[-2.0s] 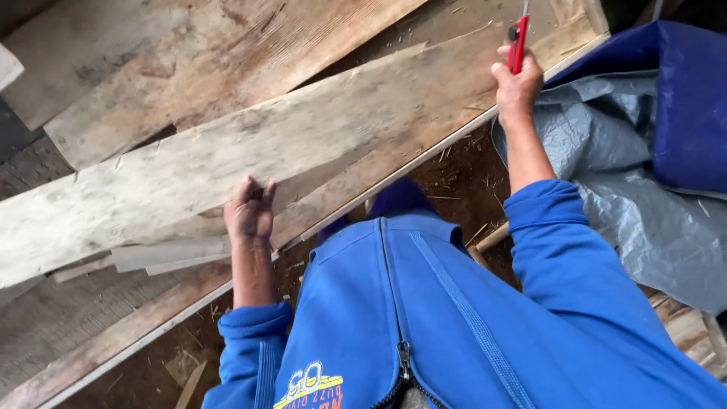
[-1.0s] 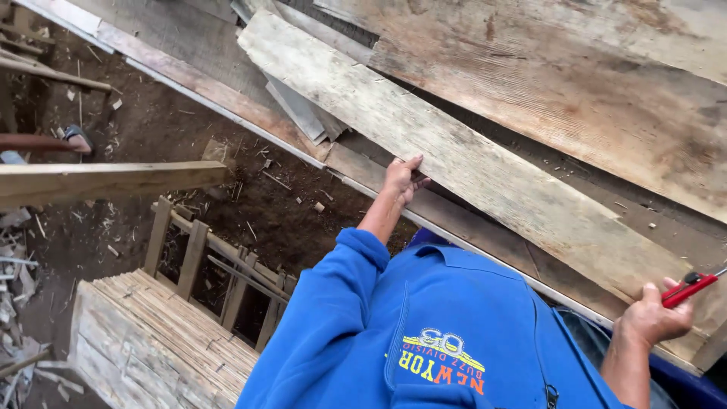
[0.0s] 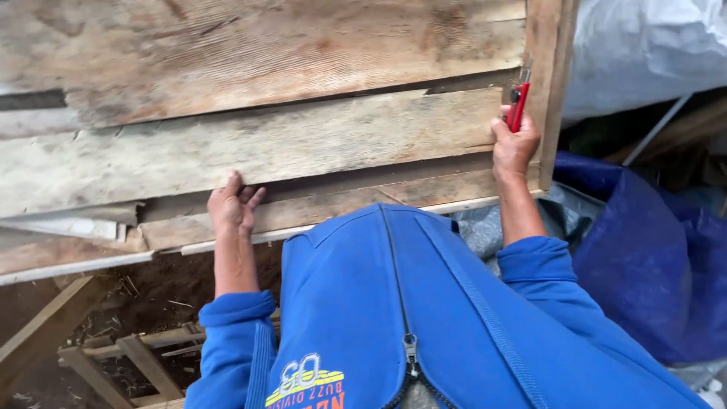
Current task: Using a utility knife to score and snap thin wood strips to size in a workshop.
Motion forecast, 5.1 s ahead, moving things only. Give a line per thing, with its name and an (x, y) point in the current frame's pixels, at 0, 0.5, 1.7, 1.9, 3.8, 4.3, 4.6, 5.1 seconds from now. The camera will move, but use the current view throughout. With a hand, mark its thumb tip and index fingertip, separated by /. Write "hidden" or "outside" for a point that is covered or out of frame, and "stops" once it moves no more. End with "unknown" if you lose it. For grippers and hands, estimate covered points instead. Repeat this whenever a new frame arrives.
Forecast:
long pale wood veneer strip: (227, 150) (249, 148) (251, 160) (249, 164) (226, 103) (206, 103) (194, 104) (172, 105)
red utility knife: (518, 105) (516, 105) (530, 114) (525, 118) (507, 124) (498, 121) (493, 119) (484, 115)
bunch of veneer offcuts: (74, 224) (74, 224) (74, 224) hidden outside outside outside outside
left hand: (235, 173)/(236, 177) (232, 176)/(231, 188) (257, 185)/(258, 194) (261, 192)/(262, 193) (52, 172)/outside (40, 173)/(33, 184) outside outside
right hand: (494, 121)/(503, 108) (492, 118)/(499, 108) (509, 127)/(518, 119) (505, 131)/(513, 121) (485, 124)/(492, 114) unknown

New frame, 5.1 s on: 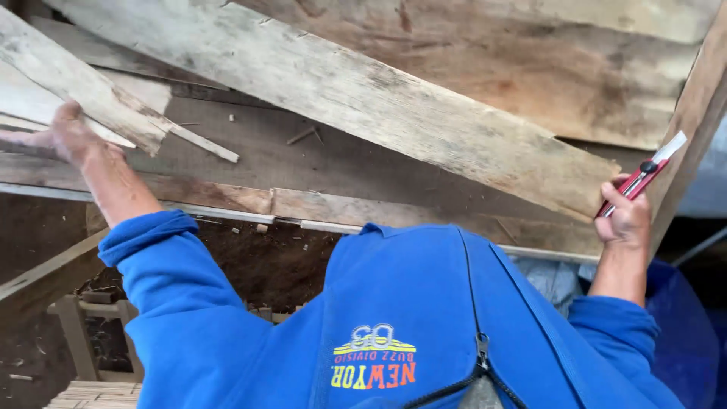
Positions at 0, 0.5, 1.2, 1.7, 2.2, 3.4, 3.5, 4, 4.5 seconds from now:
long pale wood veneer strip: (352, 97) (378, 113) (544, 201) (559, 177) stops
red utility knife: (636, 182) (673, 201) (684, 215) (658, 206) (625, 213) (604, 216) (606, 218) (614, 208) (610, 213)
bunch of veneer offcuts: (74, 91) (133, 112) stops
left hand: (73, 111)/outside (353, 106)/(325, 59) (385, 134)/(360, 135) (418, 135)/(425, 112) (584, 189)/(608, 172) (587, 196)/(608, 181) (588, 196)/(605, 182) (589, 195)/(608, 184) (581, 196)/(602, 181)
right hand: (604, 185)/(621, 178) (641, 197)/(659, 188) (665, 219)/(667, 202) (647, 215)/(644, 203) (620, 223)/(636, 205) (597, 238)/(618, 217) (598, 240)/(619, 218) (608, 226)/(627, 206) (602, 230)/(623, 209)

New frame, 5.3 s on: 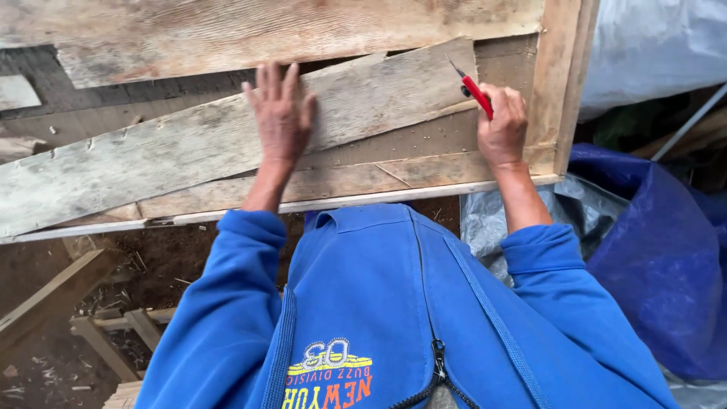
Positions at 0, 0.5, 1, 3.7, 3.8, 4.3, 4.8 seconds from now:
long pale wood veneer strip: (222, 139) (191, 146) (172, 159) (219, 133) (159, 109) (275, 91) (279, 91)
red utility knife: (475, 93) (554, 94) (545, 95) hidden (530, 15) (545, 62) (540, 60)
left hand: (313, 92)/(294, 63) (277, 103)/(265, 94) (287, 100)/(285, 105) (240, 81)/(236, 74) (194, 83)/(197, 68) (231, 85)/(227, 82) (224, 86)/(220, 83)
right hand: (481, 99)/(482, 89) (539, 112)/(542, 103) (517, 105)/(527, 98) outside (523, 31)/(516, 37) (522, 79)/(529, 72) (517, 79)/(525, 69)

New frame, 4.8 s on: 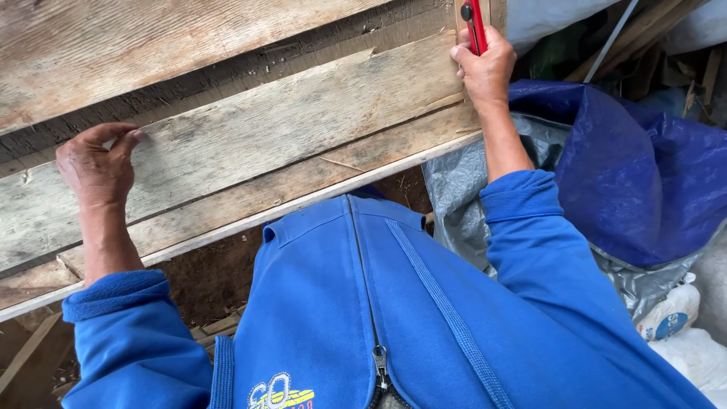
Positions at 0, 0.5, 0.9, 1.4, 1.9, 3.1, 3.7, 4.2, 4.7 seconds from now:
long pale wood veneer strip: (204, 150) (181, 144) (132, 162) (138, 163) (118, 167) (142, 154) (170, 152) hidden hidden
red utility knife: (474, 25) (465, 19) (454, 23) (455, 17) (451, 16) outside outside (405, 13) outside
left hand: (143, 127)/(136, 126) (128, 120)/(119, 118) (149, 138)/(89, 139) (164, 145)/(108, 144) (166, 144)/(112, 142) (210, 166)/(183, 138) (142, 170)/(149, 168) unknown
right hand: (455, 49)/(461, 37) (446, 45)/(450, 34) (440, 48)/(445, 35) (437, 46)/(445, 31) (435, 47)/(443, 30) (461, 38)/(477, 24) outside/(496, 3) (363, 45)/(371, 26) (325, 0)/outside

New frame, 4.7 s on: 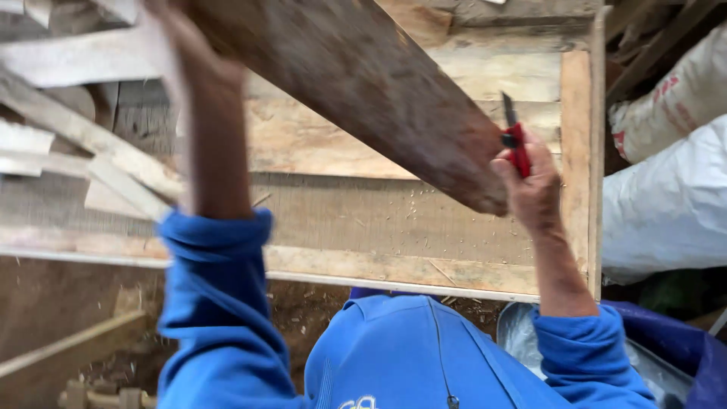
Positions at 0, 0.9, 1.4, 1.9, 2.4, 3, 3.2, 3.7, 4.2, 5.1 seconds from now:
long pale wood veneer strip: (324, 57) (340, 236) (326, 232) (340, 227) stops
red utility knife: (517, 145) (487, 215) (365, 193) (234, 187) (238, 189) (243, 191) (243, 191) (253, 192) (270, 196) (295, 199)
left hand: (183, 20)/(202, 3) (291, 241)/(257, 250) (311, 215)/(271, 209) (313, 220)/(271, 211) (313, 226)/(276, 213) (317, 229)/(278, 215) (316, 230)/(279, 215) (310, 226)/(274, 216) (302, 218)/(265, 210) (310, 219)/(273, 214)
right hand: (493, 162)/(499, 161) (491, 240)/(492, 233) (362, 204)/(365, 198) (240, 188)/(239, 180) (250, 197)/(242, 181) (263, 199)/(243, 187) (263, 200)/(243, 188) (270, 198)/(254, 188) (293, 201)/(270, 190) unknown

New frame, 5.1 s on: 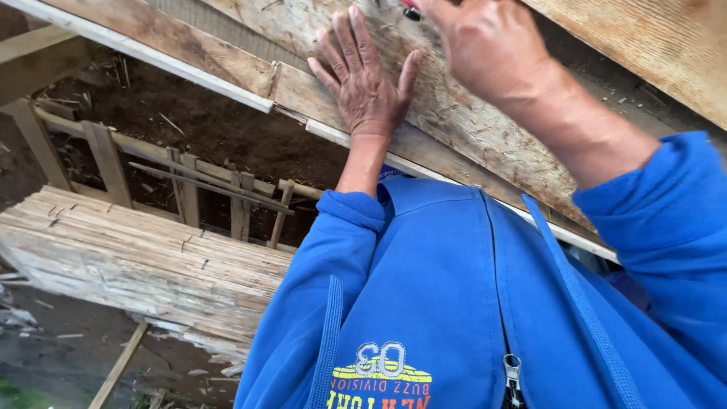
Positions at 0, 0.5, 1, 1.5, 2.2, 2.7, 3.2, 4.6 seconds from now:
red utility knife: (422, 22) (447, 38) (466, 57) (500, 75) (536, 95) (545, 104) (576, 124) (602, 175)
left hand: (419, 59)/(353, 18) (416, 51)/(350, 19) (415, 50)/(353, 21) (412, 44)/(350, 15) (409, 46)/(347, 9) (407, 49)/(342, 9) (410, 49)/(344, 9) (513, 107)/(519, 55)

